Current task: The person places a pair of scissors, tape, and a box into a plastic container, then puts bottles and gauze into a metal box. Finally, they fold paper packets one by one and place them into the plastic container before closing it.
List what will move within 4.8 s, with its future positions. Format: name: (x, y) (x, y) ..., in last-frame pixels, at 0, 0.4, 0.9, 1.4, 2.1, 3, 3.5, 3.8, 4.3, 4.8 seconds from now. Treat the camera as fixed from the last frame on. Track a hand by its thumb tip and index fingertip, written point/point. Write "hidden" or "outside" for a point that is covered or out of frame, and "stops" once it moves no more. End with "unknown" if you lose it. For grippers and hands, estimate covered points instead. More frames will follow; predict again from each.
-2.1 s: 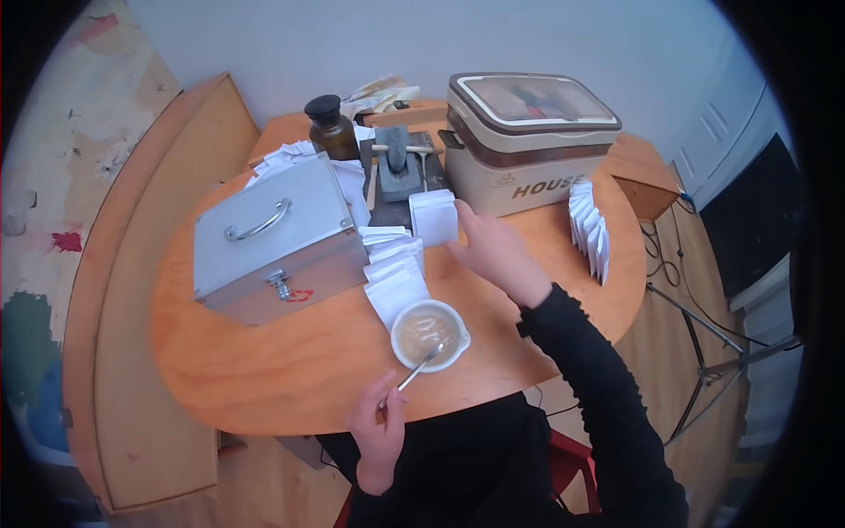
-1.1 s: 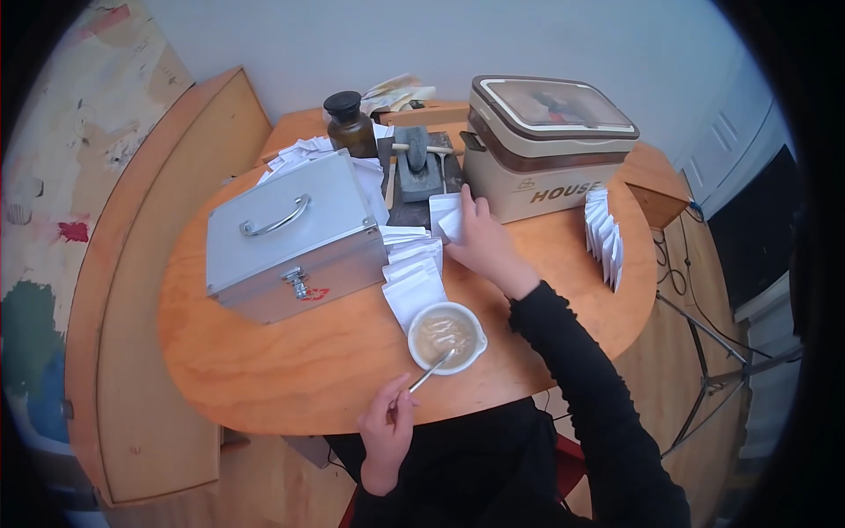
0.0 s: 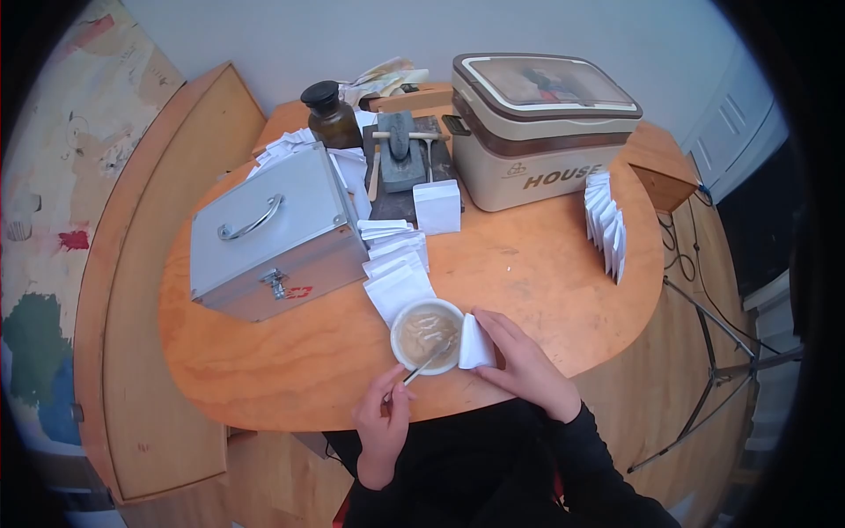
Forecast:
metal spoon: (421, 367) (423, 366) (422, 365) (423, 365) (414, 355) stops
white paper packet: (475, 343) (470, 343) (473, 345) (471, 344) (478, 350) (475, 355) (472, 357) (470, 356) (470, 360) (478, 362)
left hand: (400, 384)/(399, 367) (398, 384)/(397, 368) (398, 385)/(396, 367) (398, 383)/(397, 367) (400, 371)/(393, 353) (462, 364)/(451, 364) (466, 365)/(459, 360) (460, 362)/(451, 365) (462, 365)/(454, 374) (455, 367)/(453, 360)
right hand: (476, 374)/(478, 311) (470, 374)/(482, 330) (477, 374)/(489, 345) (466, 372)/(485, 338) (470, 379)/(487, 353) (472, 383)/(486, 352) (471, 381)/(482, 350) (471, 382)/(482, 352) (474, 383)/(486, 356) (471, 393)/(482, 353)

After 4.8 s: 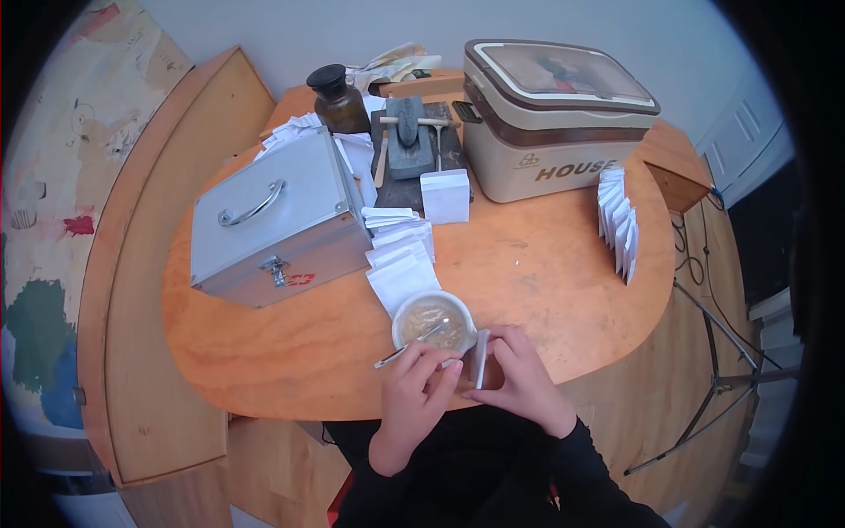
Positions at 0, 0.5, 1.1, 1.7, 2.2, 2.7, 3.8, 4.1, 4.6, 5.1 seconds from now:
left hand: (456, 364)/(454, 356) (479, 376)/(474, 357) (468, 364)/(460, 361) (467, 362)/(456, 365) (470, 369)/(457, 375) (458, 372)/(453, 362) (382, 356)/(379, 339) (391, 355)/(390, 338) (398, 347)/(400, 331) (393, 353)/(394, 337)
right hand: (472, 390)/(485, 350) (468, 380)/(483, 343) (468, 381)/(486, 353) (472, 380)/(489, 357) (477, 385)/(488, 361) (476, 385)/(492, 359) (482, 381)/(499, 348) stops

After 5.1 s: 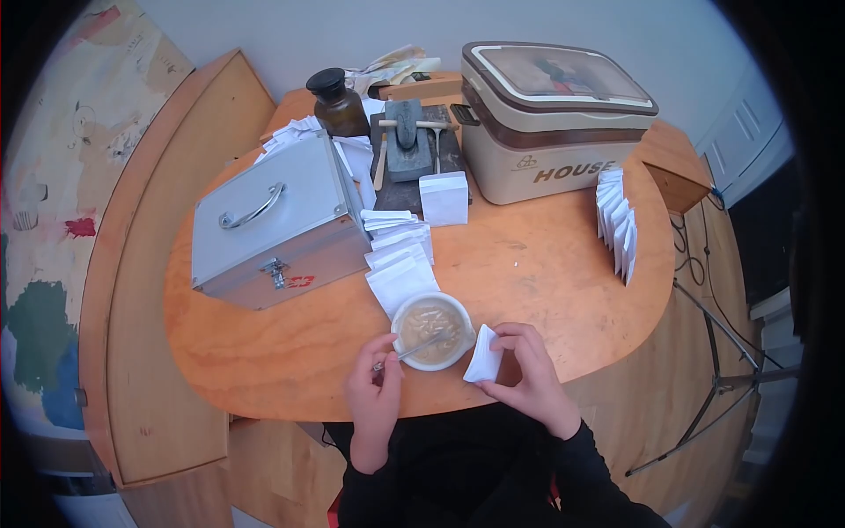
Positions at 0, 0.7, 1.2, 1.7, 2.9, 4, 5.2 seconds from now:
metal spoon: (413, 350) (418, 348) (424, 371) (450, 366) (410, 353) (411, 341) (411, 341)
white paper packet: (483, 356) (485, 355) (484, 354) (489, 352) (635, 263) stops
white paper packet: (444, 201) (444, 201) (444, 201) (444, 201) (444, 201) (469, 237) (479, 362)
left hand: (392, 354)/(393, 338) (393, 355)/(395, 339) (403, 374)/(401, 352) (425, 378)/(422, 355) (379, 367)/(368, 349) (377, 364)/(358, 344) (473, 377)/(468, 370)
right hand: (482, 381)/(498, 348) (483, 379)/(499, 346) (480, 380)/(497, 345) (487, 375)/(500, 343) (610, 262)/(631, 238) (463, 262)/(487, 186) (472, 380)/(485, 324)

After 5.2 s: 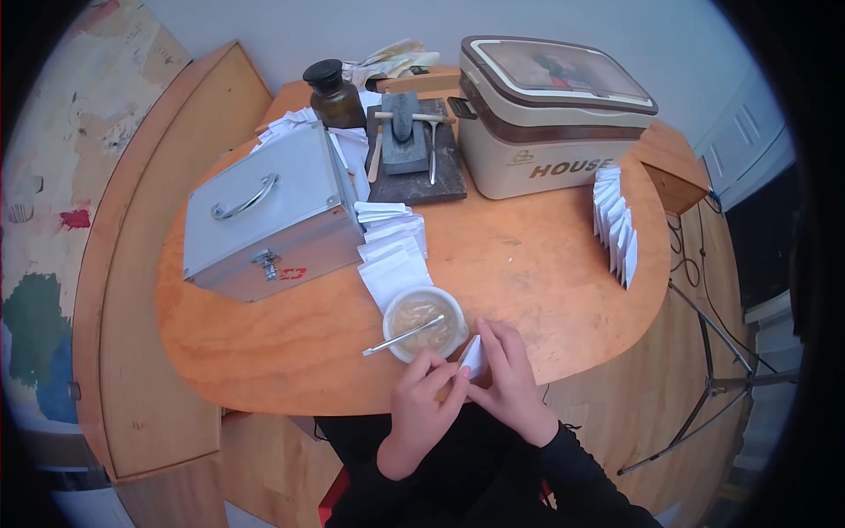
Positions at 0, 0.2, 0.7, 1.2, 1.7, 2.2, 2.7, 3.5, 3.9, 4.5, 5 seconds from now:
metal spoon: (404, 335) (404, 335) (406, 339) (384, 347) (405, 337) (422, 352) (451, 358) (405, 345) (397, 361) (396, 359) (397, 347)
white paper packet: (471, 358) (480, 355) (489, 356) (490, 356) (493, 355) (488, 348) (534, 339) (634, 266) stops
white paper packet: (395, 279) (395, 279) (395, 279) (395, 279) (395, 279) (395, 279) (395, 279) (395, 279) (370, 282) (411, 263) (483, 333)
left hand: (465, 372)/(460, 365) (439, 371)/(436, 356) (382, 345)/(381, 330) (360, 353)/(355, 337) (380, 342)/(376, 326) (383, 357)/(372, 329) (414, 371)/(403, 345) (377, 366)/(358, 339) (367, 374)/(355, 350) (366, 373)/(356, 350) (374, 358)/(365, 340)
right hand: (465, 376)/(478, 319) (474, 373)/(489, 313) (483, 374)/(496, 315) (484, 375)/(495, 317) (487, 375)/(499, 317) (479, 371)/(496, 310) (528, 359)/(548, 305) (489, 295)/(503, 241) (377, 302)/(388, 239) (407, 261)/(424, 195) (480, 353)/(493, 303)

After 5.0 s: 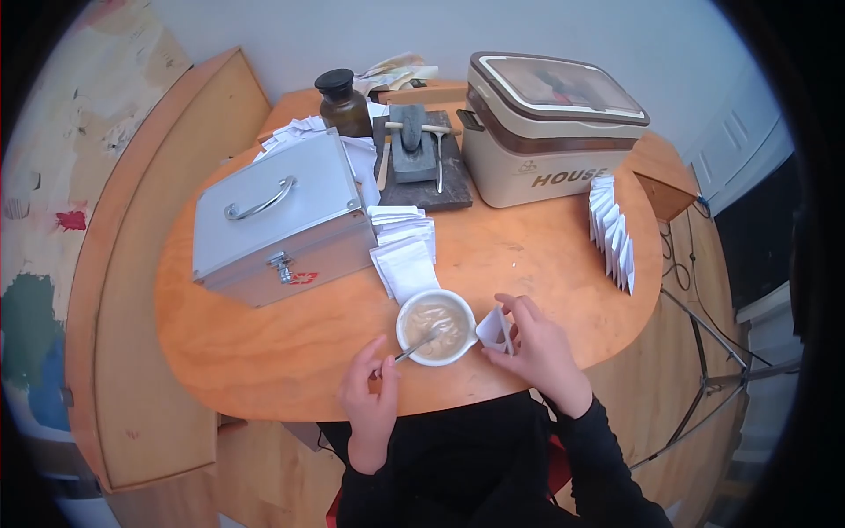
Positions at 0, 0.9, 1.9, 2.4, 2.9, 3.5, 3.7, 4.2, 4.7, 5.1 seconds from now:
metal spoon: (409, 350) (424, 356) (442, 361) (416, 354) (410, 360) (406, 356) (404, 353) (416, 351) (413, 351) (405, 353)
white paper packet: (495, 331) (501, 340) (570, 205) (579, 189) (572, 197) stops
white paper packet: (409, 271) (409, 271) (409, 271) (409, 271) (388, 268) (418, 254) (479, 257) (483, 316) (485, 320) (488, 332)
left hand: (389, 359)/(380, 342) (407, 360)/(401, 339) (406, 376)/(407, 355) (388, 372)/(383, 354) (388, 375)/(387, 359) (381, 373)/(380, 358) (377, 370)/(377, 354) (392, 362)/(390, 348) (389, 365)/(387, 350) (385, 363)/(382, 348)
right hand: (492, 352)/(502, 303) (494, 363)/(505, 321) (558, 214)/(576, 204) (543, 209)/(562, 223) (393, 290)/(407, 217) (421, 270)/(428, 188) (472, 285)/(480, 206) (488, 351)/(492, 302) (487, 347)/(485, 298) (490, 357)/(488, 308)

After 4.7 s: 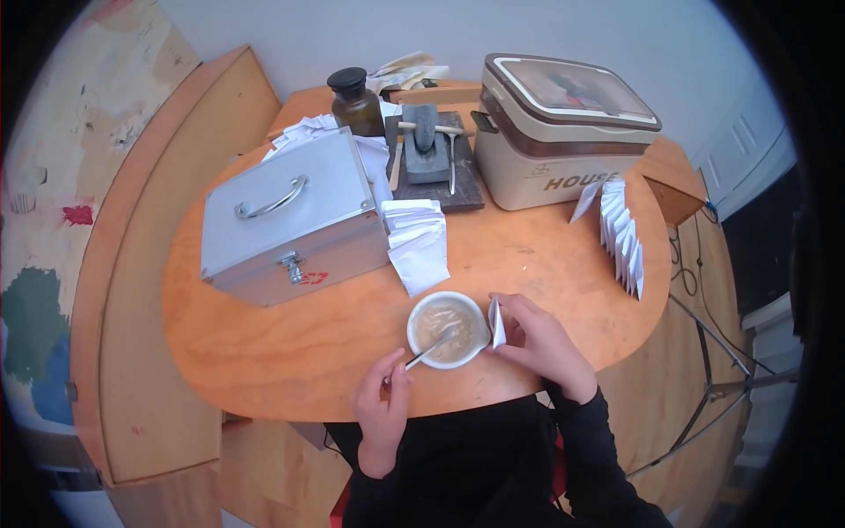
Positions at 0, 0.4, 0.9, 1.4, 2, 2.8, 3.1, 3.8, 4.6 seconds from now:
metal spoon: (424, 354) (415, 355) (416, 354) (438, 349) (471, 360) (441, 356) (444, 356) (438, 356) (432, 357)
white paper packet: (496, 323) (499, 336) (505, 336) (500, 339) (504, 338) (588, 199) stops
white paper packet: (421, 267) (421, 267) (421, 267) (421, 267) (421, 267) (421, 267) (421, 267) (417, 261) (494, 331)
left hand: (399, 367)/(397, 352) (395, 365)/(393, 350) (398, 363)/(396, 348) (412, 360)/(413, 348) (448, 379)/(450, 361) (409, 378)/(411, 366) (412, 377)/(415, 365) unknown
right hand: (497, 351)/(496, 302) (500, 361)/(499, 312) (502, 362)/(504, 311) (500, 364)/(500, 315) (505, 362)/(508, 316) (575, 216)/(586, 224) (481, 259)/(503, 246) (417, 278)/(439, 220) (489, 357)/(495, 304)

